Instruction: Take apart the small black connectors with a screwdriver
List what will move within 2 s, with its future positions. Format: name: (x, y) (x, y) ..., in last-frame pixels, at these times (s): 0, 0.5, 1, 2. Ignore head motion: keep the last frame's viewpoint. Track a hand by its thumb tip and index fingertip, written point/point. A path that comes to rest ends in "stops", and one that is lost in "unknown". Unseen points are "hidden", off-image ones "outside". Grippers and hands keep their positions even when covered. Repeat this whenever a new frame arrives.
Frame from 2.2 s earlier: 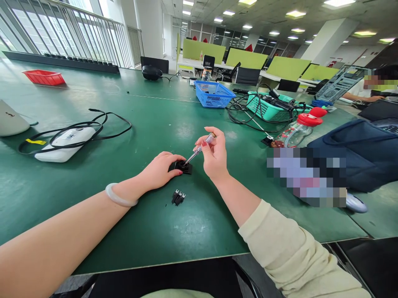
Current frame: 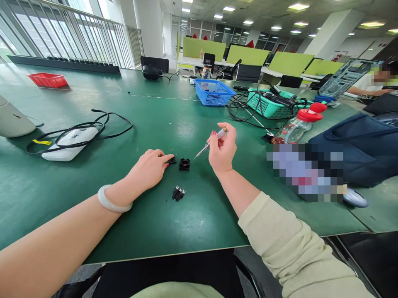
clear-handled screwdriver: (210, 143) (204, 149) (209, 151) (207, 153)
black connector housing: (184, 165) (184, 165) (187, 175) (139, 174)
left hand: (169, 161)/(173, 155) (192, 181)/(191, 157) (197, 187)/(194, 161) (140, 178)/(144, 164)
right hand: (214, 132)/(217, 126) (204, 137)/(206, 132) (213, 136)/(214, 130) (208, 138)/(207, 132)

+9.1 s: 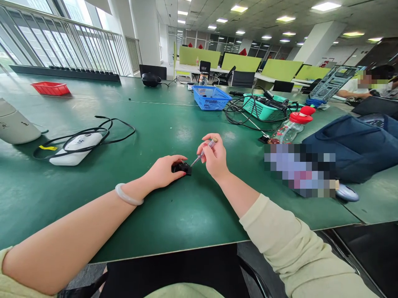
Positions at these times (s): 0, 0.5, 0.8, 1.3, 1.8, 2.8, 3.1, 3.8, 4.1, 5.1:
clear-handled screwdriver: (203, 153) (198, 155) (194, 153) (199, 149) (200, 149) (202, 150) stops
right hand: (203, 144)/(205, 141) (194, 151)/(194, 146) (192, 148)/(191, 136) (203, 145)/(204, 133) (203, 142)/(206, 132) (202, 138)/(211, 136) (200, 139)/(209, 143) stops

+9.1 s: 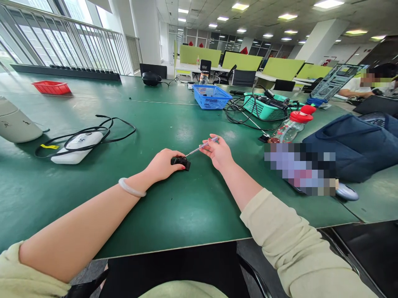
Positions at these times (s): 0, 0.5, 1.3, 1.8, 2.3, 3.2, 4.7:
clear-handled screwdriver: (201, 147) (203, 147) (200, 155) (199, 160) (198, 162) (201, 142) (193, 149)
right hand: (206, 139)/(211, 136) (207, 137)/(213, 135) (193, 150)/(201, 153) (195, 157)/(201, 161) (186, 157)/(194, 163) (194, 143)/(198, 142) (195, 148)/(191, 136)

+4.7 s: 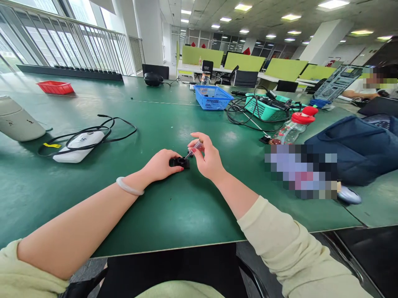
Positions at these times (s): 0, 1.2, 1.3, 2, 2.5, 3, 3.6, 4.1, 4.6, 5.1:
clear-handled screwdriver: (193, 150) (192, 150) (194, 149) (193, 150) (192, 149) (208, 142) (202, 146) (207, 147) (202, 150) (203, 149)
black connector housing: (181, 163) (180, 163) (180, 163) (180, 163) (180, 162) (181, 162) (181, 162) (185, 163) (188, 165) (190, 167)
left hand: (184, 168)/(182, 163) (183, 168)/(184, 163) (183, 168)/(184, 163) (183, 168)/(184, 162) (183, 166)/(185, 157) (174, 152)/(176, 147) (172, 158)/(166, 163) (191, 167)/(188, 155) (195, 169)/(189, 162) (194, 169)/(196, 161)
right hand: (194, 148)/(191, 137) (195, 148)/(191, 135) (197, 147)/(193, 134) (197, 146)/(194, 133) (190, 151)/(185, 141) (208, 140)/(212, 134) (204, 141)/(207, 137) (212, 138)/(216, 135) (206, 139)/(210, 139) (208, 139)/(212, 139)

